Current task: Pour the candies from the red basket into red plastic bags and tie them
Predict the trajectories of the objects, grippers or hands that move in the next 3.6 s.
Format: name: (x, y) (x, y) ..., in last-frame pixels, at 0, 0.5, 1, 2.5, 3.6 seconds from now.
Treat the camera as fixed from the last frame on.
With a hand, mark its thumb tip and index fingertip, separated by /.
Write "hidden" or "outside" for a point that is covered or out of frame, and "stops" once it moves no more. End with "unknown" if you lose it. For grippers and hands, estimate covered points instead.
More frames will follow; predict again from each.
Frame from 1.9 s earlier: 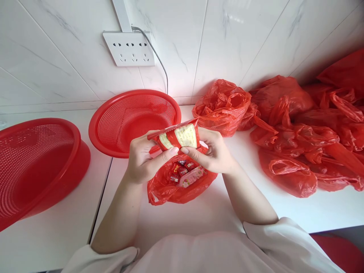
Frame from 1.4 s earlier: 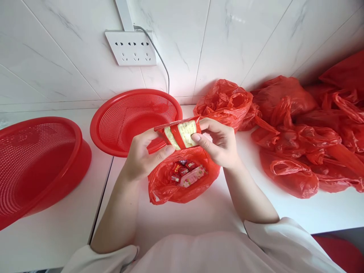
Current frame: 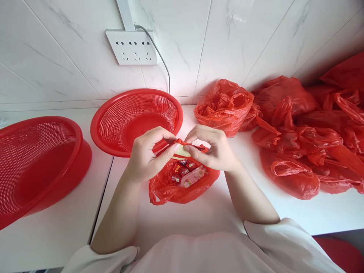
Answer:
red and gold snack packet: (180, 149) (183, 156) (181, 151) (183, 152) (179, 150)
left hand: (179, 146)/(179, 146) (181, 154)/(183, 157) (178, 148)/(178, 150) (183, 154)/(182, 154) (178, 149)/(178, 152)
right hand: (188, 149)/(188, 150) (190, 157)/(191, 159) (187, 152)/(185, 154) (189, 152)/(191, 153) (190, 151)/(187, 148)

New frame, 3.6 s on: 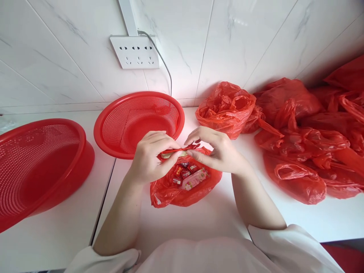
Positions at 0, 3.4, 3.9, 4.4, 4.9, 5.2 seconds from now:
red and gold snack packet: (181, 152) (176, 186) (179, 191) (192, 186) (189, 184) (200, 177)
left hand: (179, 152)/(180, 155) (178, 176)/(176, 180) (180, 174)/(178, 178) (193, 172)/(192, 167) (194, 173)/(191, 168) (184, 164)/(185, 151)

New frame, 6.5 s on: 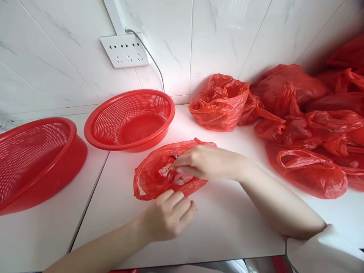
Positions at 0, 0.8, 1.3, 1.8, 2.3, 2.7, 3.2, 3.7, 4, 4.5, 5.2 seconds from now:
red and gold snack packet: (168, 170) (163, 170) stops
long pink candy packet: (183, 178) (173, 157) (168, 165) (171, 167) (172, 168) (168, 170) (172, 173) (174, 173) (174, 174) (174, 172) (180, 163)
left hand: (188, 205)/(190, 204) (170, 175)/(169, 167) (169, 187)/(182, 184) (169, 182)/(181, 177) (163, 182)/(182, 177) (174, 185)/(171, 191) (179, 193)/(175, 195) (182, 201)/(176, 195) (183, 203)/(177, 196) (181, 199)/(179, 194) (174, 189)/(186, 191)
right hand: (184, 165)/(186, 173) (188, 147)/(176, 139) (176, 150)/(170, 148) (177, 148)/(169, 147) (177, 148)/(172, 147) (173, 142)/(168, 148) (171, 154)/(168, 148) (173, 150)/(170, 148) (172, 151)/(170, 150) (173, 149)/(170, 147) (180, 140)/(175, 138)

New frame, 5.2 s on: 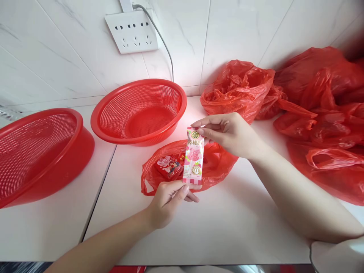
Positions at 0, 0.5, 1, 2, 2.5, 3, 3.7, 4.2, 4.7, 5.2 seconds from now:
long pink candy packet: (194, 158) (195, 156) (193, 152) (190, 173) (198, 159) (139, 117) (143, 120) (145, 132) hidden (153, 138)
left hand: (188, 186)/(200, 188) (192, 192)/(203, 197) (188, 181)/(202, 184) (177, 180)/(181, 198) (204, 170)/(214, 175) (134, 132)/(177, 134) (152, 127)/(158, 119) (152, 145)/(135, 101) unknown
right hand: (198, 132)/(190, 129) (198, 133)/(192, 129) (198, 129)/(193, 125) (187, 162)/(181, 143) unknown

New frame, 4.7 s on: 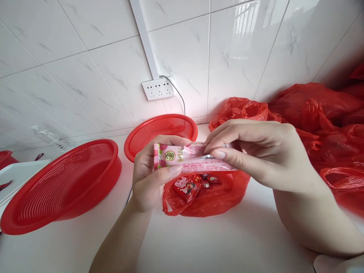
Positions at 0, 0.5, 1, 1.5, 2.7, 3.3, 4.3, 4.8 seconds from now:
long pink candy packet: (192, 156) (194, 154) (193, 154) (193, 152) (202, 154) (201, 154) (208, 181) (193, 152)
left hand: (182, 165)/(186, 144) (177, 164)/(186, 141) (177, 165)/(185, 141) (180, 162)/(187, 142) (195, 161)/(196, 144) (200, 156)/(199, 146) (214, 194)/(214, 165) (189, 156)/(188, 134)
right hand: (217, 159)/(211, 157) (213, 156)/(208, 155) (212, 157)/(208, 155) (211, 164)/(200, 154) (216, 165)/(208, 154) (205, 153)/(203, 154) (224, 176)/(218, 179) (221, 152)/(211, 151)

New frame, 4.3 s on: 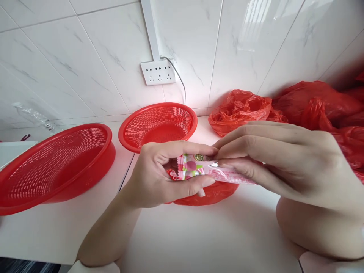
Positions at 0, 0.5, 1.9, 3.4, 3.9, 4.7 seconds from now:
long pink candy packet: (213, 168) (196, 137) (211, 181) stops
left hand: (214, 184)/(216, 154) (188, 144)/(189, 121) (187, 170)/(187, 166) (184, 128)/(190, 135) (192, 141)/(186, 133) (196, 139)/(196, 142)
right hand: (228, 165)/(220, 169) (224, 141)/(213, 140) (203, 166)/(201, 171) (200, 136)/(197, 137) (196, 145)/(191, 136) (193, 129)/(198, 130)

